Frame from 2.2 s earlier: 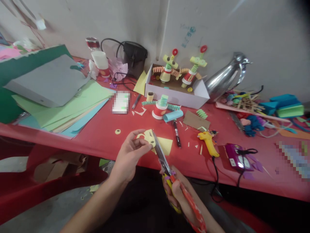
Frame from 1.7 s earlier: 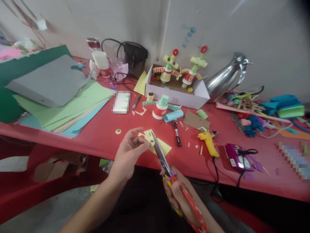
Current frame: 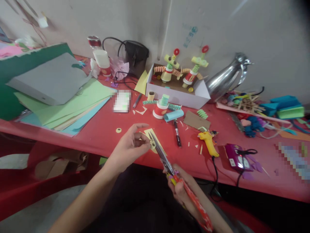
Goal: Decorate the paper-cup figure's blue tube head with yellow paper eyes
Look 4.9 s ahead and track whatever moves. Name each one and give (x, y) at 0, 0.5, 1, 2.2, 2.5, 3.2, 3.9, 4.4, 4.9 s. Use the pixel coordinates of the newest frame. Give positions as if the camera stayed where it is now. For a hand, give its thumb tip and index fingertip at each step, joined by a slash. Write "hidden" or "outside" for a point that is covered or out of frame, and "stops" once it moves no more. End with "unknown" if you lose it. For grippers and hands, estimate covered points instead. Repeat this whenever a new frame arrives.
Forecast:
red and yellow scissors: (172, 174) (171, 173) (171, 166) (161, 172) (168, 179) (165, 172) (166, 174) stops
yellow paper sheet with cut-outs: (155, 142) (155, 142) (155, 142) (155, 142) (145, 147) (153, 139) stops
yellow paper eye: (153, 144) (150, 142) (111, 129) hidden hidden hidden hidden (111, 128) (111, 129)
left hand: (152, 144)/(149, 128) (150, 140)/(145, 125) (111, 129)/(114, 129) (118, 112)/(120, 111) (119, 113)/(120, 111) (119, 113)/(120, 111) (121, 115)/(121, 111) (109, 126)/(108, 123) (110, 129)/(112, 126)
right hand: (176, 181)/(164, 174) (172, 181)/(162, 174) (168, 170)/(165, 169) (163, 175)/(155, 174) (169, 174)/(160, 180) (168, 166)/(154, 173) unknown

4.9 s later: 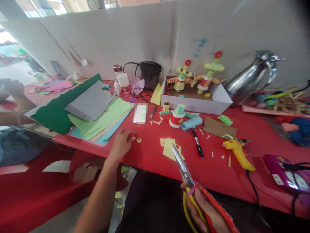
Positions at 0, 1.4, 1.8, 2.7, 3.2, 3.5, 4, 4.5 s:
red and yellow scissors: (192, 186) hidden (195, 185) (204, 185) (208, 186) (249, 170) (231, 147) (222, 148)
yellow paper eye: (133, 138) (171, 153) (170, 155) (169, 157) (166, 153) (164, 148) (163, 147) (147, 138)
left hand: (132, 138)/(134, 135) (174, 154)/(165, 144) (172, 154)/(165, 144) (170, 155)/(163, 145) (167, 151)/(161, 143) (166, 146)/(161, 145) (165, 146)/(163, 143) (146, 136)/(148, 134)

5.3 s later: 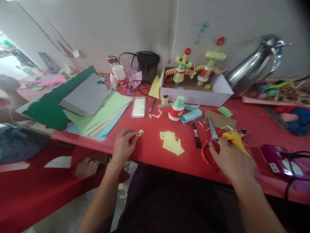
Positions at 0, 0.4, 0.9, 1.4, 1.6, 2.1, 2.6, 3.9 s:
yellow paper eye: (138, 135) (136, 138) (140, 138) (145, 127) (179, 143) (187, 140) (172, 136) (164, 139)
blue paper tube: (191, 116) (191, 116) (191, 116) (191, 116) (191, 116) (191, 116) (191, 116) (170, 140)
left hand: (135, 137)/(137, 134) (134, 139)/(135, 135) (135, 135)/(138, 131) (148, 128)/(147, 130) (176, 140)/(177, 141) (183, 138)/(183, 134) (174, 135)/(172, 136) (163, 138)/(160, 138)
right hand: (211, 143)/(219, 141) (211, 147)/(218, 143) (206, 151)/(209, 141) (197, 159)/(192, 154) (194, 146)/(184, 151) (190, 141)/(189, 144) (198, 123)/(192, 122) (174, 145)/(170, 134)

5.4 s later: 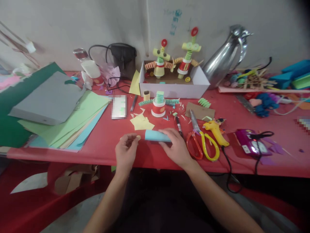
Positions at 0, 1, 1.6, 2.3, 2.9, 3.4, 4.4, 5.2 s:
yellow hot glue gun: (214, 128) (212, 125) (228, 124) (178, 155) (182, 150) (176, 154) (182, 152) (185, 146)
left hand: (139, 137)/(137, 135) (148, 139)/(145, 138) (147, 144)/(147, 143) (150, 145)/(151, 146) stops
right hand: (162, 140)/(158, 131) (207, 128)/(205, 120) (222, 134)/(227, 127) (174, 164)/(170, 164) (173, 157)/(172, 162) (172, 159)/(175, 168) (177, 155)/(179, 162) (173, 154)/(172, 155)

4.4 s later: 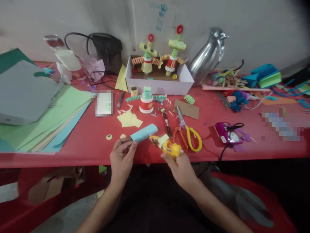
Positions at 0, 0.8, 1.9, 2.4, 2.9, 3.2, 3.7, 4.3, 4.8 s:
blue paper tube: (144, 133) (143, 134) (142, 134) (139, 123) (147, 88) (148, 76) (146, 81) (146, 88) (146, 85)
yellow hot glue gun: (169, 146) (171, 140) (161, 143) (196, 123) (202, 101) stops
left hand: (136, 142)/(136, 142) (136, 142)/(137, 143) (135, 143)/(135, 144) (129, 135)/(130, 138) (129, 89)/(131, 92) (133, 79)/(134, 81) (133, 86)/(135, 87) (136, 93)/(134, 93) (138, 87)/(137, 79)
right hand: (164, 149)/(166, 156) (159, 149)/(159, 150) (158, 146)/(157, 146) (196, 125)/(199, 122) (162, 78)/(160, 84) (159, 74)/(159, 72) (156, 79)/(154, 74) (155, 88)/(152, 84) (155, 89)/(151, 81)

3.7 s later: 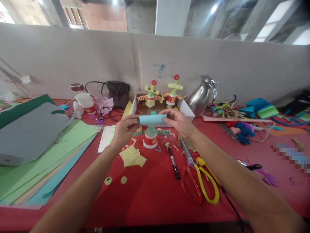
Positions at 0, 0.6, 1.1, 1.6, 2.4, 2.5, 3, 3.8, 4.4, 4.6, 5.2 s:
blue paper tube: (153, 120) (152, 125) (152, 123) (151, 128) (152, 122) (152, 122) (152, 122) (152, 122) (151, 127) (152, 124) (151, 127)
left hand: (140, 125)/(142, 125) (143, 130)/(141, 130) (146, 126)/(145, 118) (145, 130)/(144, 122) (145, 133)/(141, 113) (144, 133)/(140, 113) (129, 124)/(123, 116) (147, 124)/(144, 123) (148, 128)/(143, 130) stops
right hand: (162, 119)/(161, 114) (162, 125)/(158, 122) (161, 127)/(158, 121) (160, 132)/(155, 126) (161, 130)/(159, 116) (161, 129)/(159, 115) (182, 107)/(177, 109) (160, 123)/(163, 124) (158, 127)/(162, 131) stops

